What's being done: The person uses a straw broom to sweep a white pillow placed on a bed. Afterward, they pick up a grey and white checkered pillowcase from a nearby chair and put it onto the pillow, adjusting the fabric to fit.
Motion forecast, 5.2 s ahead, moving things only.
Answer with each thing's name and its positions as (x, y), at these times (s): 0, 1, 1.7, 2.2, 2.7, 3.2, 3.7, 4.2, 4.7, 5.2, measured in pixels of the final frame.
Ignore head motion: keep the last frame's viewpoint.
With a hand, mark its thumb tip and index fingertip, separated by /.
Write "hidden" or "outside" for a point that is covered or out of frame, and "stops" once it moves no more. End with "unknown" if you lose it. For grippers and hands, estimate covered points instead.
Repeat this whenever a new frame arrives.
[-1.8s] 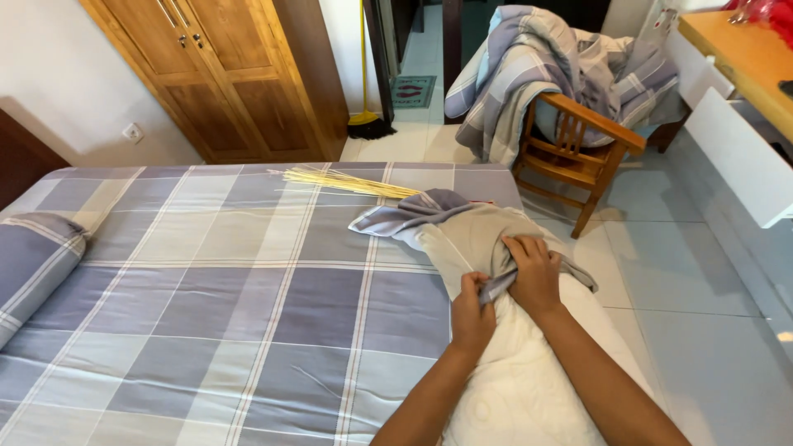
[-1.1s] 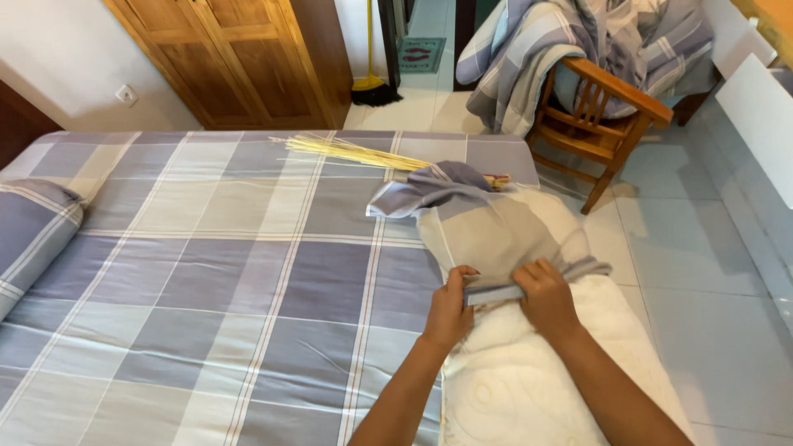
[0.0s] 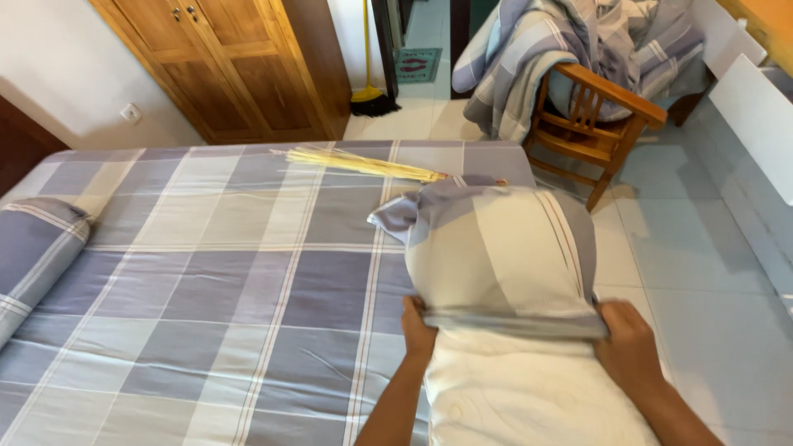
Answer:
white pillow: (514, 347) (615, 347) (463, 330) (465, 339) (485, 326) (480, 335) (492, 339) (515, 333) (523, 335) (543, 349)
grey and white checkered pillowcase: (496, 258) (515, 161) (414, 201) (414, 192) (420, 203) (432, 216) (457, 194) (492, 200) (506, 200) (540, 210)
left hand: (419, 303)/(419, 301) (437, 284)/(422, 263) (381, 238)/(356, 221) (398, 242)/(378, 213) (450, 255)/(452, 234) (422, 276)/(420, 241) (444, 247)/(434, 194) (495, 250)/(500, 247) (499, 242)/(492, 223) (517, 254)/(505, 229)
right hand: (594, 330)/(593, 309) (626, 240)/(620, 251) (391, 299)/(405, 295) (427, 251)/(434, 254) (449, 232)/(443, 205) (470, 278)/(462, 265) (483, 252)/(491, 246) (525, 227)/(539, 217) (547, 252)/(542, 242) (580, 280)/(571, 269)

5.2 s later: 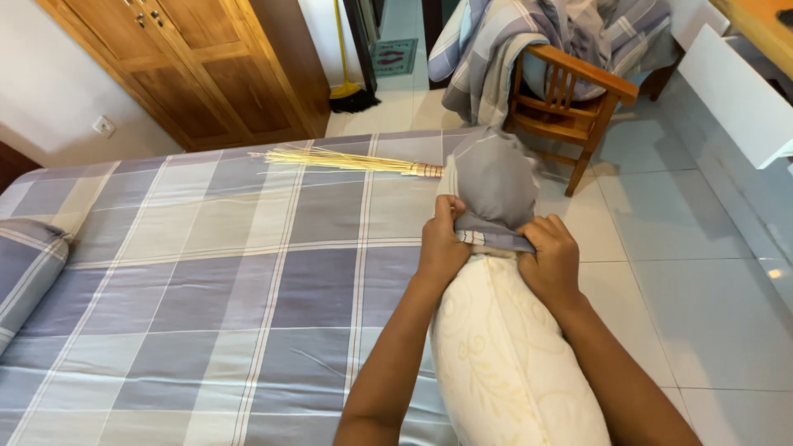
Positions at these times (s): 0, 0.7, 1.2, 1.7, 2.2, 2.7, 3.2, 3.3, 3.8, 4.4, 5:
white pillow: (502, 322) (424, 319) (404, 326) (396, 334) (396, 330) (401, 323) (404, 342) (406, 346) (433, 330) (429, 339) (429, 337)
grey and white checkered pillowcase: (489, 188) (388, 200) (380, 203) (375, 220) (369, 221) (378, 230) (406, 249) (413, 256) (450, 229) (443, 227) (445, 223)
left hand: (473, 233)/(458, 210) (321, 259)/(307, 243) (344, 246)/(339, 233) (383, 282)/(367, 273) (367, 273)/(355, 266) (374, 291)/(358, 276) (364, 299)/(361, 283) (365, 299)/(363, 285) (373, 286)/(372, 260) (434, 294)/(430, 267) (360, 254)/(355, 235)
right hand: (531, 252)/(521, 242) (440, 286)/(435, 248) (375, 321)/(365, 292) (408, 258)/(405, 233) (399, 253)/(388, 235) (462, 258)/(451, 240) (477, 329)/(461, 306) (479, 342)/(462, 321) (510, 293)/(505, 287) (463, 284)/(452, 266) (442, 298)/(455, 299)

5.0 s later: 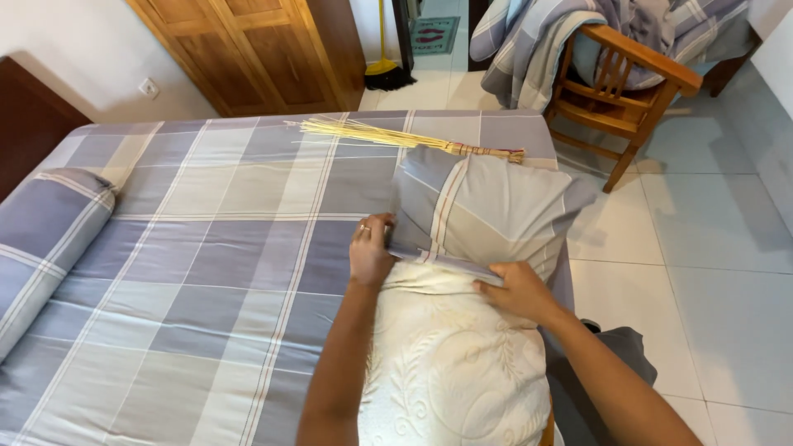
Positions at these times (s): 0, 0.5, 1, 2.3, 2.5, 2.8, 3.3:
white pillow: (456, 328) (442, 322) (426, 324) (488, 293) (527, 309) (536, 316) (523, 316)
grey and white checkered pillowcase: (483, 213) (433, 216) (412, 225) (497, 157) (521, 177) (526, 190) (519, 209)
left hand: (393, 237)/(390, 218) (361, 273)/(355, 253) (344, 291)/(331, 280) (535, 256)/(529, 200) (592, 308)/(609, 271) (506, 235)/(508, 208) (502, 268)/(495, 248)
right hand: (473, 290)/(487, 292) (490, 252)/(492, 240) (474, 252)/(484, 236) (567, 218)/(551, 224) (598, 238)/(601, 233) (584, 257)/(609, 238) (546, 252)/(539, 225)

